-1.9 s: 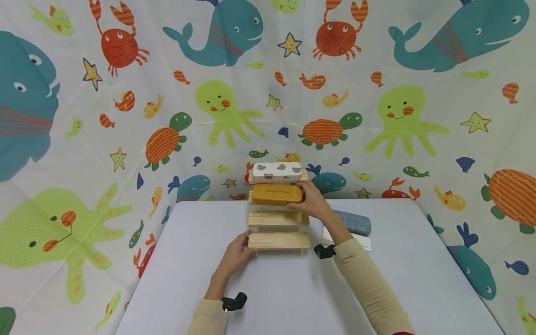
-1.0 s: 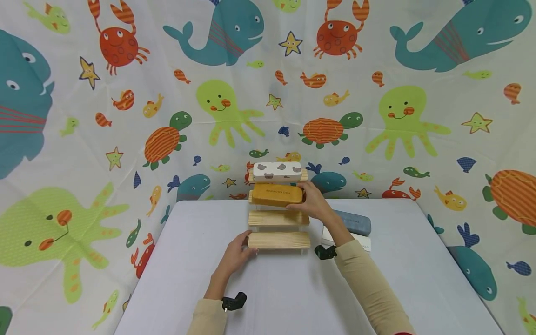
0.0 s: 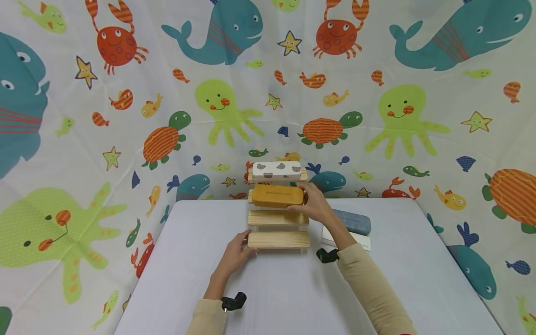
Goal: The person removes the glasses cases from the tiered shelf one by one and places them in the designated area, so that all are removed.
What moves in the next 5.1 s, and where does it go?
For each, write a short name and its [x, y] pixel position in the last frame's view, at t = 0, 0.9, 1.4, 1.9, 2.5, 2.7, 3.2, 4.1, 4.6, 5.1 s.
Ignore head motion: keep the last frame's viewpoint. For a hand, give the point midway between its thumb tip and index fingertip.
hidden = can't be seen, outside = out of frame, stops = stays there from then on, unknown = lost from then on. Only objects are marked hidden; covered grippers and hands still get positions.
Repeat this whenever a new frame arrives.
mustard yellow glasses case: [278, 195] [281, 196] [283, 195] [286, 196] [292, 196] [294, 197] [300, 200] [314, 205] [324, 212] [334, 219]
right hand: [287, 198] [290, 198] [294, 198] [297, 198] [303, 200] [306, 200] [311, 203] [326, 210] [336, 217] [346, 226]

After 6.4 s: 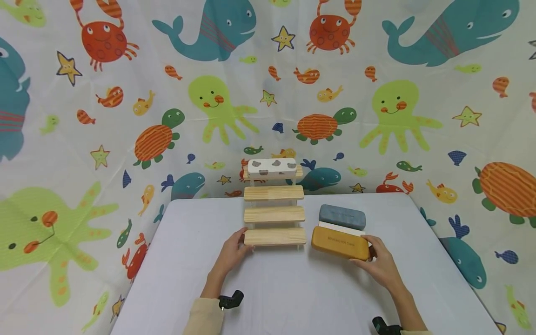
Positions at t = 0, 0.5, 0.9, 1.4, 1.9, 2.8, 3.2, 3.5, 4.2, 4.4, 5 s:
right hand: [352, 250] [352, 255] [352, 257] [352, 258] [352, 259] [351, 258] [352, 258] [355, 255] [358, 244] [357, 241] [349, 227]

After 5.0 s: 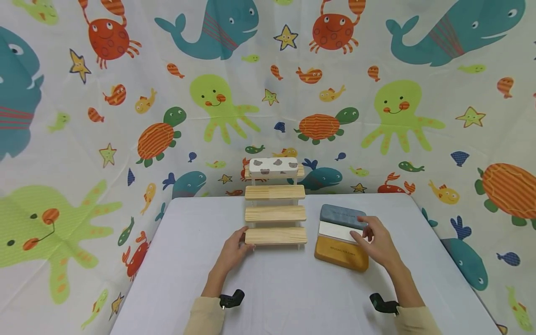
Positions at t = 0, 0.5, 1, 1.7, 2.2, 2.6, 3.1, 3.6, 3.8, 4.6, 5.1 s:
right hand: [350, 226] [342, 217] [335, 207] [325, 195] [321, 190] [317, 185] [311, 181] [303, 174] [300, 172] [291, 165] [286, 164]

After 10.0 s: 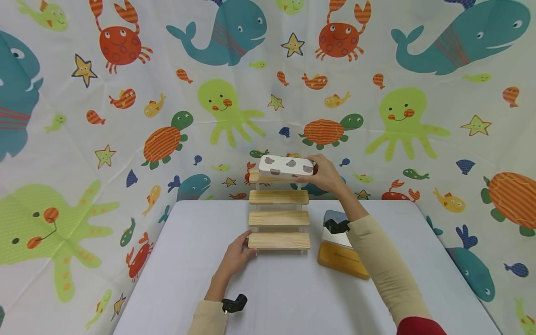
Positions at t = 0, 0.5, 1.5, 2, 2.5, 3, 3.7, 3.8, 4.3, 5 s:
white bear-patterned glasses case: [286, 167] [291, 168] [302, 174] [309, 180] [316, 190] [320, 201] [328, 217] [328, 220] [336, 234] [342, 254]
right hand: [295, 170] [301, 172] [312, 180] [319, 187] [327, 197] [331, 207] [338, 223] [340, 227] [347, 241] [351, 262]

